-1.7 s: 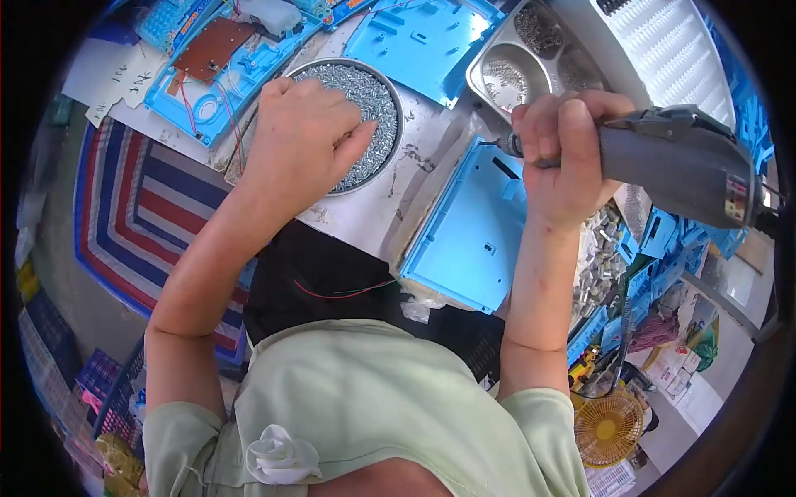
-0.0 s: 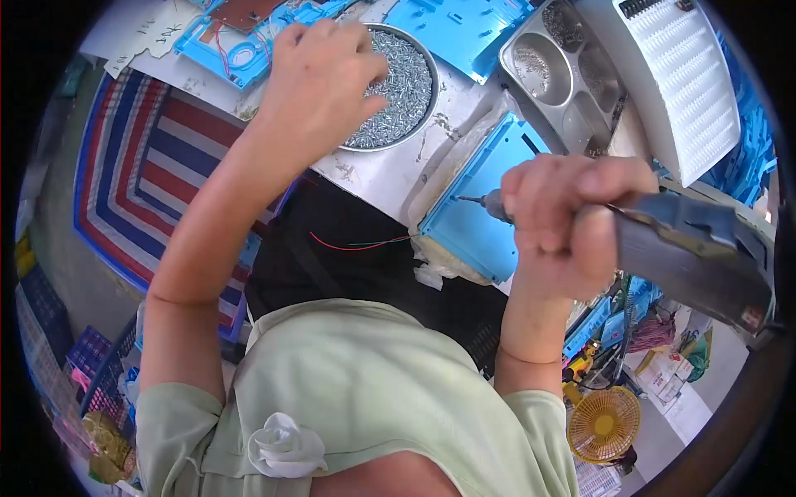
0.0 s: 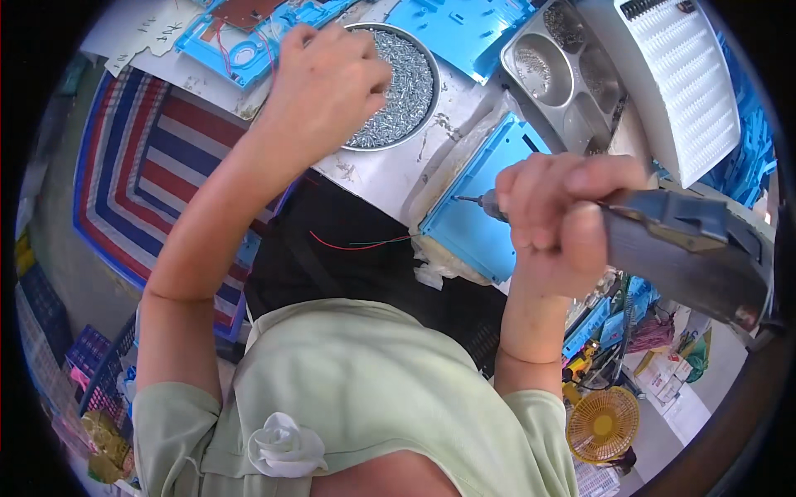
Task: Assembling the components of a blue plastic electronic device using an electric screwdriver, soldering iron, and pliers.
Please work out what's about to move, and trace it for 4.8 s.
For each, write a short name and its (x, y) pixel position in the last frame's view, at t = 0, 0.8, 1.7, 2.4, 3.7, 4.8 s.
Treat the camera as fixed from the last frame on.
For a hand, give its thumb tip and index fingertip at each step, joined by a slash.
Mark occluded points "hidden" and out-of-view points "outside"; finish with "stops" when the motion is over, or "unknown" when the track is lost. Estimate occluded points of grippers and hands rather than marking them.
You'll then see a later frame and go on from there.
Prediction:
gray electric screwdriver: (647, 240) (648, 297) (643, 354) (610, 327) (693, 211) (674, 221)
closed blue plastic device: (483, 205) (483, 205) (524, 211) (506, 205) (209, 218) hidden
left hand: (379, 91)/(375, 80) (440, 219)/(442, 207) (500, 219)/(531, 210) (477, 214)/(515, 200) (170, 206)/(157, 204) outside
right hand: (595, 222)/(578, 181) (629, 338)/(620, 266) (633, 386)/(667, 336) (620, 309)/(622, 293) (695, 228)/(691, 207) (687, 223)/(704, 193)

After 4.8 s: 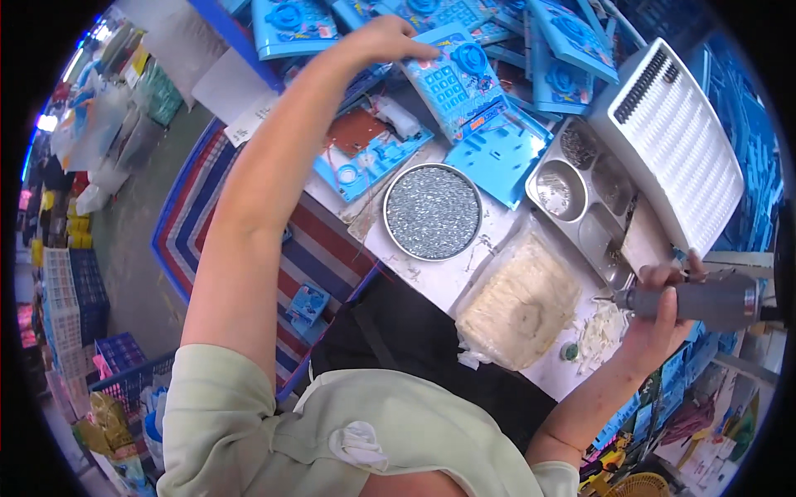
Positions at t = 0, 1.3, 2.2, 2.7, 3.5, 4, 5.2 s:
gray electric screwdriver: (696, 301) (706, 185) stops
open blue device with circuit board: (455, 82) (532, 299) (529, 294) (528, 292) (535, 299) stops
left hand: (434, 60)/(417, 50) (486, 348)/(506, 331) (436, 340)/(434, 337) (454, 332)/(463, 322) (451, 336)/(459, 328) (454, 332)/(463, 322) (558, 185)/(561, 180)
right hand: (674, 289)/(694, 259) (556, 341)/(562, 324) (466, 339)/(479, 322) (503, 364)/(512, 341) (665, 72)/(669, 70) (561, 339)/(574, 326) (594, 316)/(608, 307)

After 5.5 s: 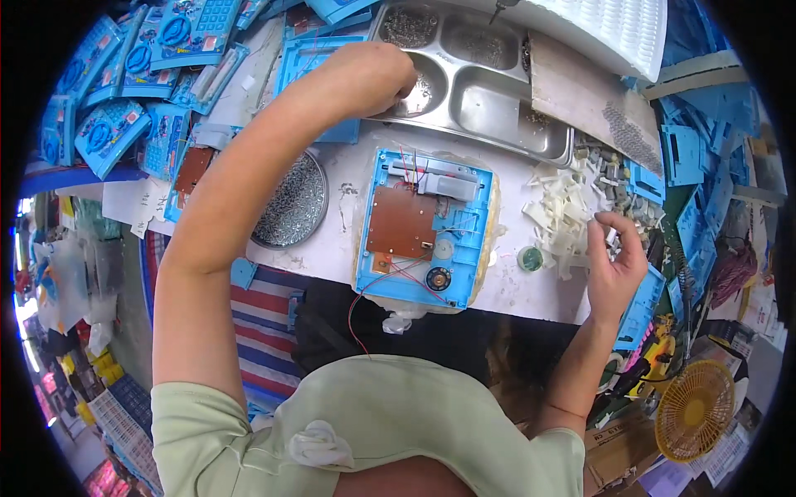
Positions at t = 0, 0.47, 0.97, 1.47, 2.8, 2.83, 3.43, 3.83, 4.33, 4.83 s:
small white plastic lever: (609, 236) (536, 136) (497, 103) (449, 281) (463, 256) (461, 257) (447, 246) (461, 250) stops
small silver motor: hidden hidden hidden hidden hidden hidden hidden (629, 200) (536, 240) (577, 257)
left hand: (390, 93)/(390, 90) (434, 99)/(446, 82) (419, 85)/(421, 79) (401, 251)/(398, 244) (425, 229)/(426, 223) (427, 229)/(427, 225) (427, 234)/(424, 233) (413, 231)/(412, 232) (516, 252)/(530, 227) (590, 190)/(604, 175)
right hand: (592, 227)/(597, 218) (494, 132)/(509, 137) (471, 105)/(484, 107) (449, 291)/(454, 266) (480, 272)/(480, 254) (479, 272)/(478, 254) (459, 264)/(460, 240) (622, 195)/(633, 189) (529, 263)/(543, 231) (573, 275)/(578, 236)

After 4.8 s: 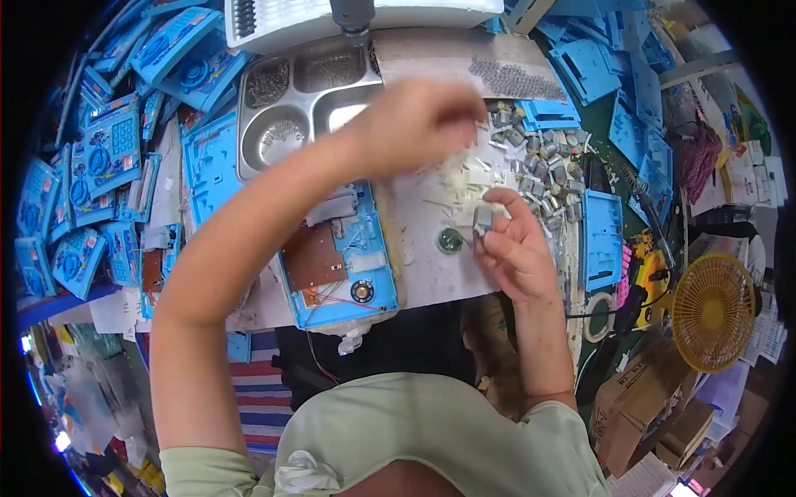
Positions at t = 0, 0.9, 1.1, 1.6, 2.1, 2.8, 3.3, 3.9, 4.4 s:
small silver motor: (484, 219) (473, 228) (460, 236) (428, 247) (368, 289) (364, 309) (382, 292) (394, 208) (373, 231)
left hand: (464, 149)/(474, 127) (482, 56)/(475, 51) (449, 130)/(454, 114) (365, 306)/(362, 290) (365, 312)/(353, 292) (350, 309)/(345, 303) (353, 296)/(339, 276) (351, 262)/(345, 248) (350, 291)/(351, 277)
right hand: (484, 238)/(479, 198) (478, 245)/(472, 216) (468, 247)/(455, 223) (431, 267)/(423, 227) (379, 308)/(364, 266) (378, 321)/(368, 306) (396, 299)/(389, 285) (403, 223)/(406, 193) (389, 239)/(385, 215)

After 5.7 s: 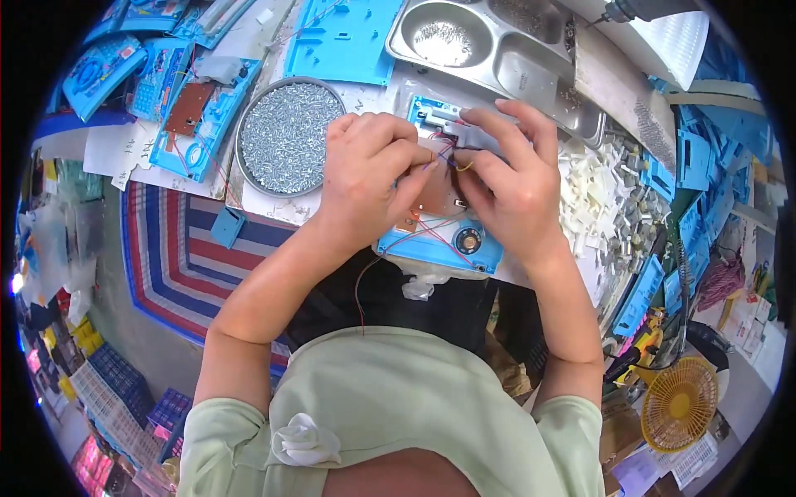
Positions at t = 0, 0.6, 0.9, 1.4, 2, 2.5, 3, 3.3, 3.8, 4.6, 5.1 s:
black-handled soldering iron: hidden hidden hidden hidden (673, 340) (567, 276) (561, 270) (561, 261) (551, 261) (552, 260) (563, 266)
left hand: (425, 169)/(426, 160) (482, 183)/(513, 155) (501, 169)/(512, 152) (478, 177)/(489, 170) (483, 173)/(493, 161) (478, 186)/(488, 178) (481, 187)/(490, 177) (488, 179)/(494, 170) stops
right hand: (467, 167)/(469, 160) (513, 175)/(524, 165) (516, 174)/(526, 168) (577, 234)/(597, 228) (677, 358)/(677, 347) (552, 278)/(575, 266) (545, 269)/(570, 259) (545, 258)/(570, 247) (534, 258)/(561, 247) (534, 258)/(561, 247) (548, 261)/(573, 254)

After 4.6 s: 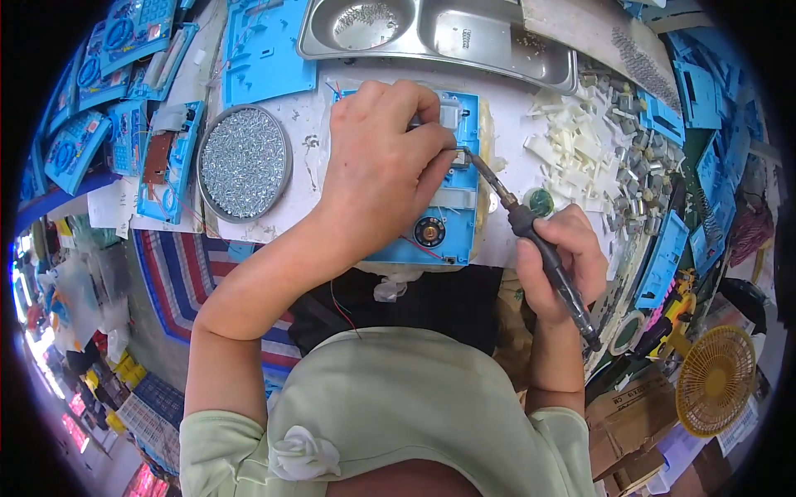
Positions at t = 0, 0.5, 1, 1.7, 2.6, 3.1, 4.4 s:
black-handled soldering iron: (534, 239) (549, 243) (559, 246) (548, 251) (533, 255) (539, 257) (534, 176)
left hand: (439, 157)/(445, 142) (442, 157)/(446, 143) (439, 157)/(445, 142) (432, 170)/(449, 159) (439, 172)/(442, 169) (437, 171)/(445, 167) (407, 143)/(406, 138)
right hand: (513, 238)/(541, 222) (531, 240)/(558, 227) (540, 242)/(568, 229) (530, 249)/(558, 236) (511, 251)/(540, 239) (519, 254)/(548, 241) (501, 203)/(538, 146)

